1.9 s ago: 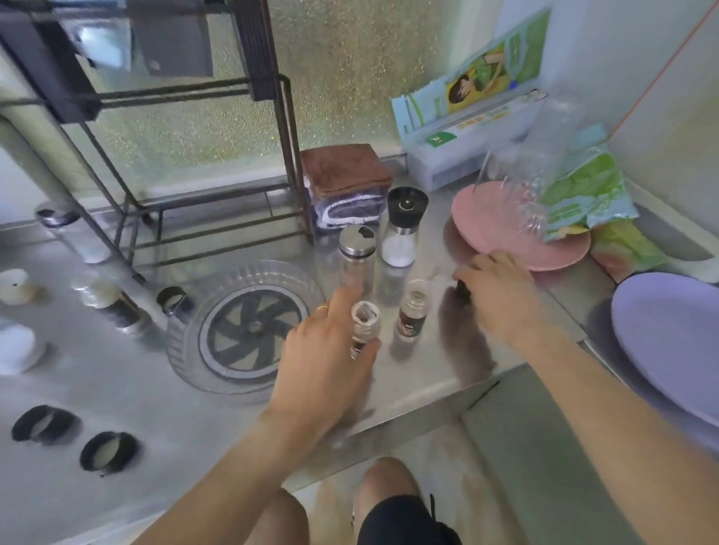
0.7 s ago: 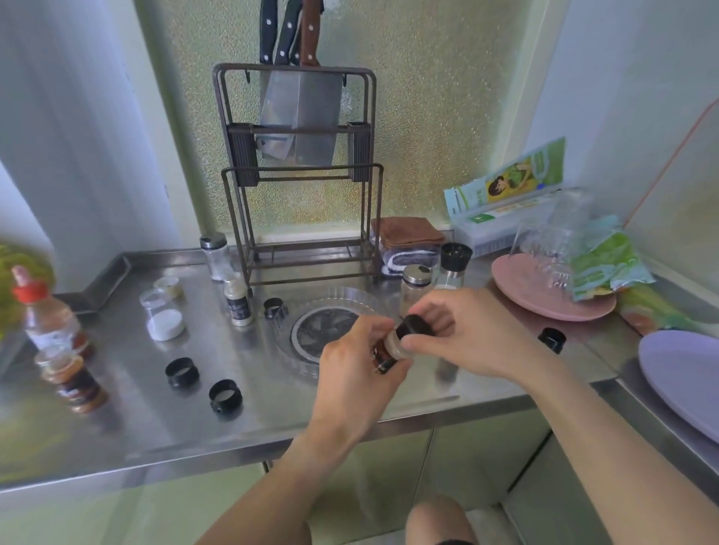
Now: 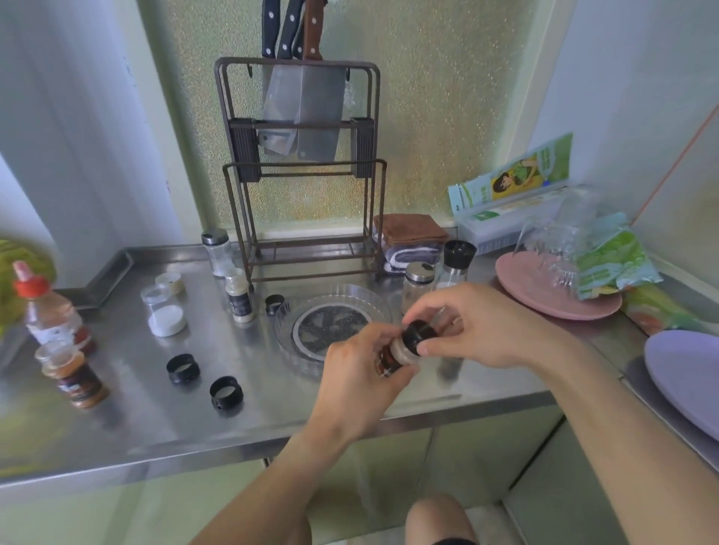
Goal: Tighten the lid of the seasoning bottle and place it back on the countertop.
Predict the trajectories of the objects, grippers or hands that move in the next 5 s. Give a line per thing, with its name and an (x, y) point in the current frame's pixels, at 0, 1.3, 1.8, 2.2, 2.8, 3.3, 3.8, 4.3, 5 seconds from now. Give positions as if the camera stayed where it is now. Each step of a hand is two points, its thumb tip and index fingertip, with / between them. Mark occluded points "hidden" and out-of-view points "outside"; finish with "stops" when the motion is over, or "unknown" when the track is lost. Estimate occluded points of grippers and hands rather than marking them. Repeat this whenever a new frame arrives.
black-label spice bottle: (394, 355) (392, 359) (402, 354) (413, 345) hidden hidden hidden hidden hidden
black bottle cap: (419, 336) (423, 334) (427, 333) (422, 324) (415, 324) (410, 324) hidden hidden hidden
black-label spice bottle: (457, 344) (457, 344) (457, 344) (457, 344) (457, 344) (460, 349) (471, 287) (422, 339) (409, 362)
black bottle cap: (562, 342) (562, 342) (562, 342) (562, 342) (553, 338) (548, 336) (540, 235) (451, 300) (454, 345)
left hand: (416, 366)/(404, 327) (412, 353)/(409, 334) (424, 355)/(414, 336) (428, 350)/(414, 326) (493, 330)/(470, 291) (465, 321)/(469, 302) (500, 304)/(467, 258) (429, 324)/(438, 319) (431, 362)/(426, 347)
right hand: (416, 351)/(403, 327) (420, 342)/(420, 331) (429, 342)/(426, 324) (413, 338)/(424, 311) (532, 339)/(530, 316) (555, 350)/(542, 341) (512, 253)/(530, 233) (455, 323)/(438, 285) (441, 344)/(438, 332)

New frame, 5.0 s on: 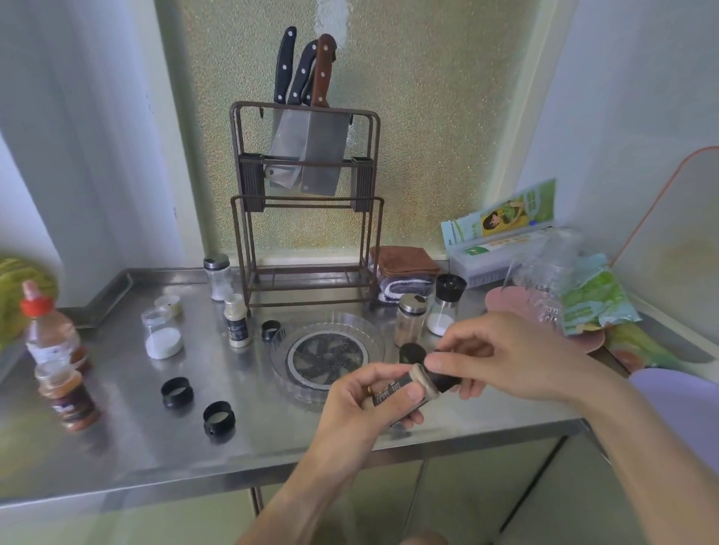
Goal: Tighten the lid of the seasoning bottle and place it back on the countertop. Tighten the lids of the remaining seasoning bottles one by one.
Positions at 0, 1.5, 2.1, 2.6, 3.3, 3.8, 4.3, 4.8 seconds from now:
black-label spice bottle: (400, 390) (471, 380) hidden hidden hidden (465, 377) stops
black bottle cap: (442, 374) (480, 348) (473, 351) stops
orange spice bottle: (67, 396) (67, 396) (67, 396) (58, 394) (179, 367) (235, 371) (246, 378) (248, 384)
black bottle cap: (218, 418) (218, 418) (213, 416) (209, 415) (237, 311) (273, 335) (293, 352) (288, 354)
left hand: (421, 390)/(417, 375) (421, 390)/(417, 380) (252, 374)/(243, 367) (92, 400)/(21, 397) (201, 388)/(181, 367) (229, 354)/(255, 369) (262, 383)/(266, 361) (263, 391)/(266, 368)
right hand: (430, 373)/(428, 361) (464, 367)/(474, 341) (370, 338)/(383, 307) (172, 418)/(192, 374) (208, 321)/(228, 295) (274, 352)/(254, 321) (287, 351)/(285, 341) (277, 358)/(284, 342)

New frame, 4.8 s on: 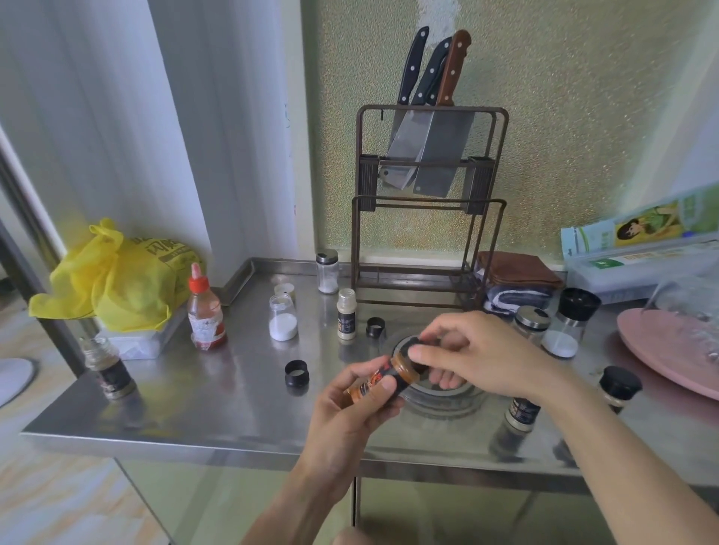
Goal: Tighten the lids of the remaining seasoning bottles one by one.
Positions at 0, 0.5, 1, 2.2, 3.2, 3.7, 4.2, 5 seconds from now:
orange spice bottle: (382, 380) (358, 380) stops
black bottle cap: (413, 356) (373, 349) (358, 356) stops
pale spice bottle with black label: (346, 316) (346, 316) (346, 316) (366, 272) (433, 390) (426, 390) (410, 399) (306, 388)
black bottle cap: (374, 327) (374, 327) (374, 327) (407, 239) (476, 373) (466, 376) (436, 378) (306, 363)
left hand: (394, 389)/(393, 366) (377, 385)/(354, 380) (366, 391)/(345, 362) (380, 286)/(375, 256) (461, 396)/(449, 379) (448, 400)/(436, 382) (433, 417)/(413, 399) (320, 394)/(299, 372)
right hand: (411, 359)/(414, 344) (357, 362)/(369, 338) (344, 357)/(357, 326) (392, 244)/(405, 229) (469, 380)/(466, 361) (459, 377)/(456, 355) (429, 389)/(426, 367) (319, 324)/(302, 316)

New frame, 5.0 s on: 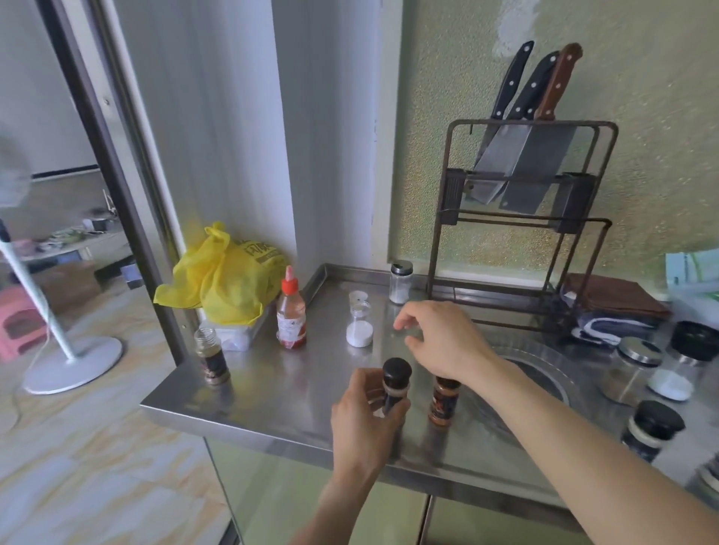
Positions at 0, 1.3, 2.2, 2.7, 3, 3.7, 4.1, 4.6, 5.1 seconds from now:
brown spice bottle with dark label: (211, 355) (209, 343) (493, 342) (545, 376) (550, 381) (550, 383) (549, 382) (539, 377) (447, 286)
black bottle cap: hidden (369, 324) (531, 290) (604, 338) (602, 346) (599, 353) (610, 358) (583, 340) (470, 257)
left hand: (409, 405)/(388, 380) (239, 346)/(203, 342) (492, 326)/(513, 335) (555, 352)/(564, 371) (556, 350)/(588, 378) (559, 356)/(587, 382) (561, 358)/(557, 376) (548, 351)/(548, 359) (471, 292)/(437, 279)
right hand: (412, 335)/(395, 326) (365, 335)/(361, 321) (536, 314)/(518, 271) (588, 353)/(575, 326) (605, 373)/(577, 331) (605, 379)/(582, 346) (589, 346)/(575, 336) (574, 351)/(560, 327) (451, 274)/(452, 244)

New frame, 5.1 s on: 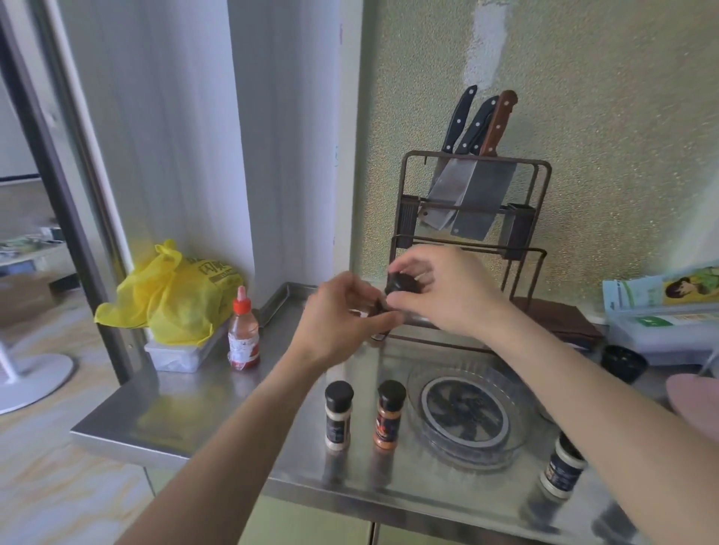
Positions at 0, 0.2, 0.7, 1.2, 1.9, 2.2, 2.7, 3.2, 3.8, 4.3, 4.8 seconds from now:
brown spice bottle with dark label: (382, 311) (373, 339) (380, 368) stops
black bottle cap: (400, 285) (377, 310) (381, 340) (383, 342) stops
clear salt bottle: (313, 349) (313, 349) (313, 349) (313, 349) (313, 349) (318, 334) (418, 297) (524, 383) (523, 392) (516, 403) (508, 395)
beige bottle cap: (316, 317) (316, 317) (316, 317) (318, 322) (350, 295) (368, 307) (446, 265) (557, 343) (572, 360) (548, 372) (550, 361)
left hand: (403, 318)/(373, 305) (352, 323)/(346, 309) (312, 304)/(306, 295) (325, 320)/(318, 318) (331, 325)/(306, 304) (337, 342)/(310, 328) (433, 314)/(411, 286) (518, 349)/(561, 380) (532, 369)/(551, 380) (512, 377)/(554, 426) (514, 361)/(548, 393)
right hand: (384, 301)/(386, 272) (369, 324)/(367, 302) (368, 353)/(373, 326) (330, 325)/(334, 305) (344, 310)/(349, 284) (363, 319)/(368, 291) (449, 289)/(437, 248) (578, 365)/(541, 323) (570, 363)/(564, 349) (566, 398)/(530, 356) (543, 396)/(522, 351)

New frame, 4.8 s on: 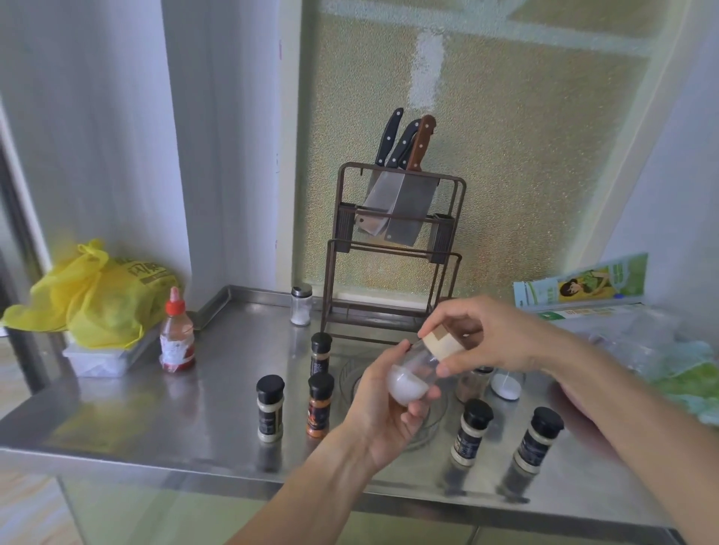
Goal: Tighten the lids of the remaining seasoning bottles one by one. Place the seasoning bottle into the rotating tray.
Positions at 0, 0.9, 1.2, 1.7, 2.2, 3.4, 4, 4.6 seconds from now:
clear salt bottle: (412, 374) (387, 374) (385, 373) (391, 373) (359, 325) (271, 370) stops
beige bottle cap: (443, 343) (414, 345) (411, 344) (414, 342) (345, 286) (267, 345) stops
glass salt grinder with black top: (507, 383) (507, 383) (507, 383) (507, 383) (507, 383) (507, 383) (512, 366) (423, 315)
left hand: (417, 346)/(443, 371) (391, 344)/(416, 366) (388, 345)/(407, 367) (391, 344)/(417, 364) (369, 318)/(344, 297) (298, 326)/(270, 305) (349, 311)/(337, 293) (376, 323)/(364, 308)
right hand: (436, 372)/(422, 336) (410, 346)/(412, 335) (403, 346)/(405, 329) (398, 346)/(405, 332) (352, 297)/(357, 271) (411, 349)/(413, 337) (507, 364)/(516, 339) (414, 314)/(426, 281)

